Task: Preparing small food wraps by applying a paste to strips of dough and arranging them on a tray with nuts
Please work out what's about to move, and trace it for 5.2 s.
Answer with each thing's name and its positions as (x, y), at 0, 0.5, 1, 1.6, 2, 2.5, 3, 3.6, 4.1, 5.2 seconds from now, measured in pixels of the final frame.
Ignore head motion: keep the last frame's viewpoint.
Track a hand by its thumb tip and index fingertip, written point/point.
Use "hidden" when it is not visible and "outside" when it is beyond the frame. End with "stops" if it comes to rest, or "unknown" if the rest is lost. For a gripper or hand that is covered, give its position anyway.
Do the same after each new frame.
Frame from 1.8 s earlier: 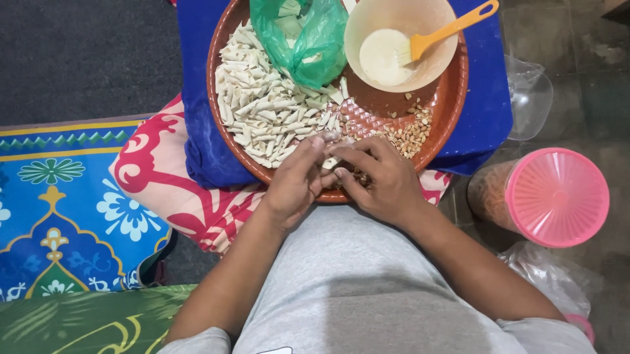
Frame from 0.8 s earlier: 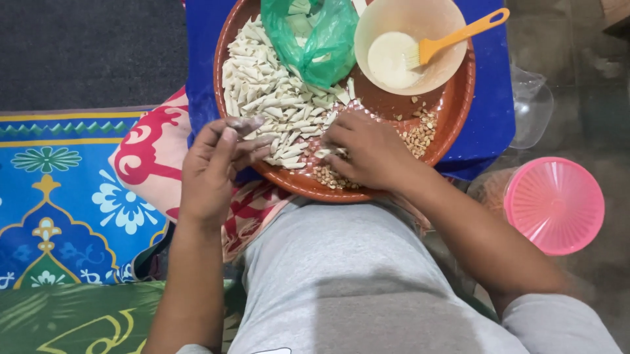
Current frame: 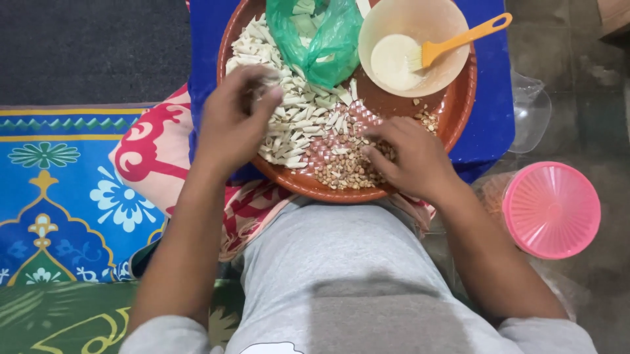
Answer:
small flat dough piece: hidden hidden hidden (318, 30) (317, 42) (346, 158) (359, 151) (367, 141) hidden (361, 148)
left hand: (279, 94)/(273, 77) (317, 58)/(327, 50) (327, 51)/(323, 35) (314, 37)/(315, 23) (314, 50)/(311, 44) (340, 159)/(341, 149) (351, 151)/(345, 145) (367, 145)/(359, 134) (342, 203)/(334, 195) (364, 154)/(359, 153)
right hand: (370, 152)/(368, 135) (395, 143)/(395, 133) (392, 143)/(393, 135) (392, 144)/(392, 135) (383, 157)/(386, 148) (383, 152)/(384, 143) (381, 152)/(383, 142) (375, 150)/(375, 140) (370, 194)/(369, 189) (371, 162)/(371, 150)

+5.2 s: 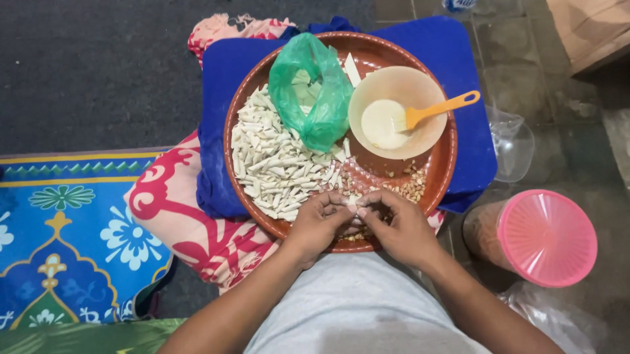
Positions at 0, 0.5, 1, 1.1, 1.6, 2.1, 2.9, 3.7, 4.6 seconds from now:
small flat dough piece: (352, 202) (356, 187) (358, 186) (359, 184) (360, 183) (361, 183) (360, 178) (358, 183) (368, 114)
left hand: (355, 207)/(351, 204) (349, 194)/(353, 193) (354, 200)/(353, 192) (356, 200)/(354, 192) (356, 194)/(355, 191) (357, 195)/(356, 188) (354, 189)/(354, 184) (352, 187)/(352, 183) (363, 119)/(361, 116)
right hand: (362, 216)/(361, 205) (359, 201)/(361, 191) (362, 196)/(362, 189) (362, 196)/(362, 188) (365, 191)/(366, 182) (364, 194)/(368, 186) (366, 189)/(368, 182) (375, 186)/(371, 179) (441, 90)/(440, 88)

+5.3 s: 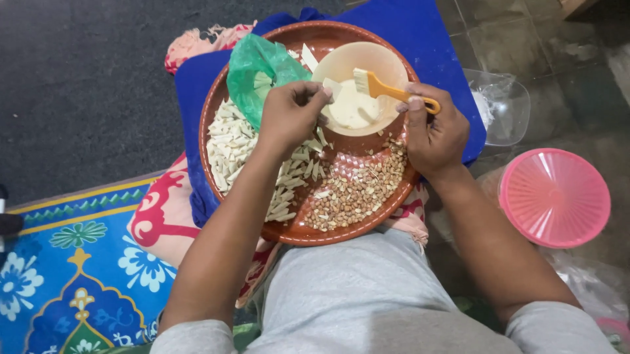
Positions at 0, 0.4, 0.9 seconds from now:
small flat dough piece: (332, 89) (340, 87) (344, 84)
left hand: (328, 94)/(324, 97) (337, 91)/(336, 92) (340, 89)/(341, 91)

